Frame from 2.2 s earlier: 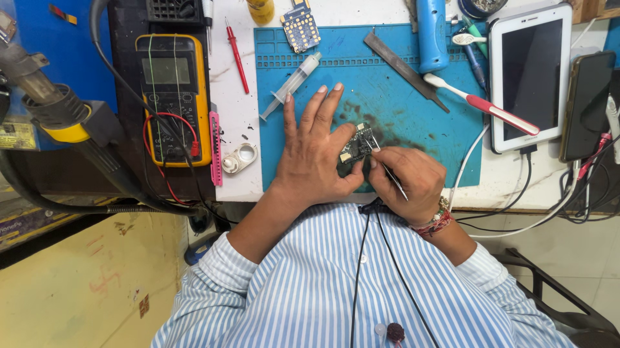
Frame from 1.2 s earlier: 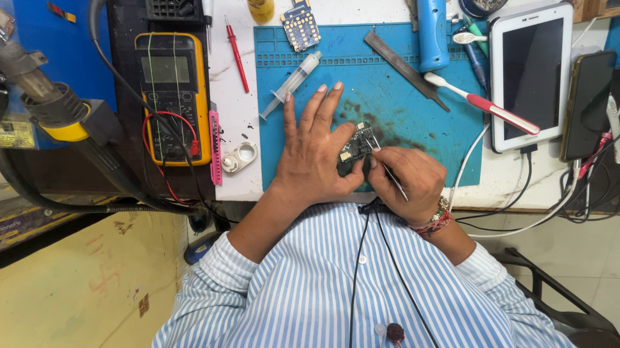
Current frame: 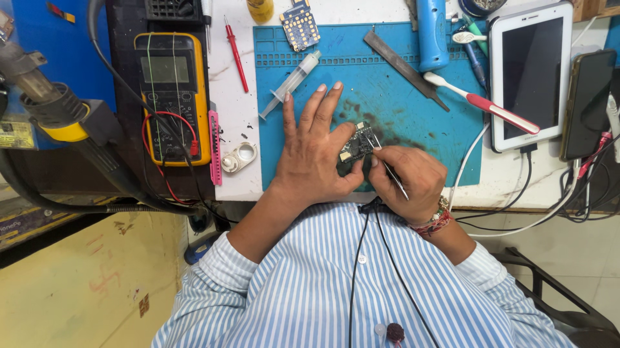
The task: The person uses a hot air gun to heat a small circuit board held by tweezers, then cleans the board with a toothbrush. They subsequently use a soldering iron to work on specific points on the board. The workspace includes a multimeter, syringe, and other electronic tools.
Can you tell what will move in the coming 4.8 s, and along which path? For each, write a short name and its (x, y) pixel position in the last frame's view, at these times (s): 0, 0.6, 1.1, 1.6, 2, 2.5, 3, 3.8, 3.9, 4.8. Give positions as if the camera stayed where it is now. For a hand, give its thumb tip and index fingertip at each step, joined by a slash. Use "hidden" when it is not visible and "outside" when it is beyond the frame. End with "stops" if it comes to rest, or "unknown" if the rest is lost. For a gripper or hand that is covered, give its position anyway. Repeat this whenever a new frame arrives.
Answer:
metal tweezers: (387, 167) (385, 168) (386, 168) (386, 168) (395, 166) (392, 160) (396, 159) (396, 158) (395, 160) (389, 160)
left hand: (360, 163)/(350, 132) (358, 164)/(350, 131) (359, 164)/(350, 132) (360, 165)/(350, 132) (361, 167)/(351, 132) outside outside (354, 169)/(350, 153) (357, 166)/(355, 148) (358, 162)/(355, 146)
right hand: (376, 160)/(378, 152) (375, 161)/(377, 153) (374, 161)/(376, 152) (375, 159)/(377, 153) (383, 156)/(385, 149) (381, 149)/(383, 143) (386, 149)/(389, 143) (384, 149)/(387, 143) (383, 150)/(386, 143) (378, 152)/(379, 145)

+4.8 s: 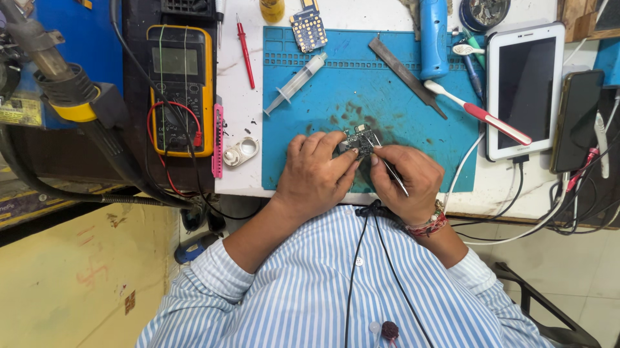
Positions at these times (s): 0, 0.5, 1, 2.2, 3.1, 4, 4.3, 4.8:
metal tweezers: (387, 165) (387, 166) (387, 167) (393, 172) (403, 162) (407, 111) stops
red and white toothbrush: (478, 112) (478, 112) (478, 112) (478, 112) (478, 112) (461, 122) (454, 121) (454, 121)
left hand: (356, 166)/(354, 150) (357, 166)/(355, 150) (357, 165)/(355, 150) (357, 164)/(355, 150) (356, 166)/(356, 142) (360, 161)/(352, 120) (275, 105)/(252, 77) outside
right hand: (377, 157)/(378, 150) (377, 158)/(379, 151) (377, 159)/(379, 152) (381, 163)/(382, 153) (396, 157)/(401, 146) (460, 149)/(474, 132) (403, 165)/(411, 153) (400, 170)/(406, 159)

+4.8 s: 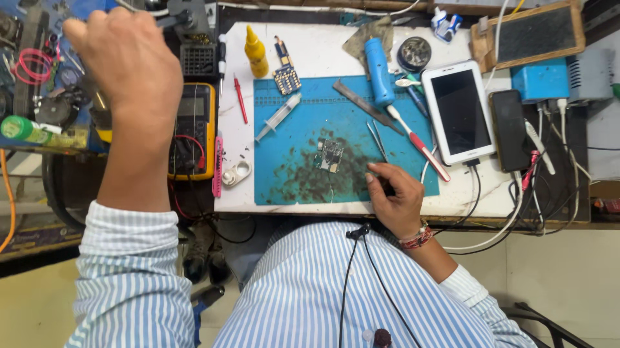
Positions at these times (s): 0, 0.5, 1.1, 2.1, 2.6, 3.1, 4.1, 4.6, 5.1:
small dark circuit board: (329, 156) (329, 156) (329, 156) (327, 148) (326, 143) (326, 143) (327, 147) stops
black corded soldering iron: (161, 19) (283, 176) (409, 178) (377, 177) stops
left hand: (144, 33)/(143, 39) (287, 175)/(278, 188) (333, 193)/(334, 182) (328, 168)/(325, 155) stops
right hand: (370, 175)/(372, 165) (348, 190)/(357, 169) (394, 160)/(390, 153) (355, 165)/(359, 159) (353, 161)/(355, 155) stops

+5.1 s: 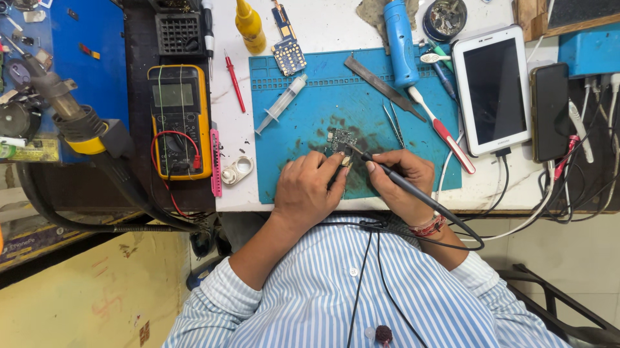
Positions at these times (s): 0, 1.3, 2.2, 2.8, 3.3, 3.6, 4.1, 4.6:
small dark circuit board: (341, 146) (340, 145) (341, 146) (333, 136) stops
black corded soldering iron: (400, 181) (400, 182) (402, 179) (395, 178) (389, 173) stops
left hand: (346, 171)/(340, 156) (346, 172)/(341, 157) (347, 171)/(337, 149) (338, 163)/(328, 140) stops
right hand: (371, 164)/(376, 158) (372, 165)/(377, 160) (377, 161)/(381, 156) (366, 159)/(371, 152) (360, 157)/(365, 151) stops

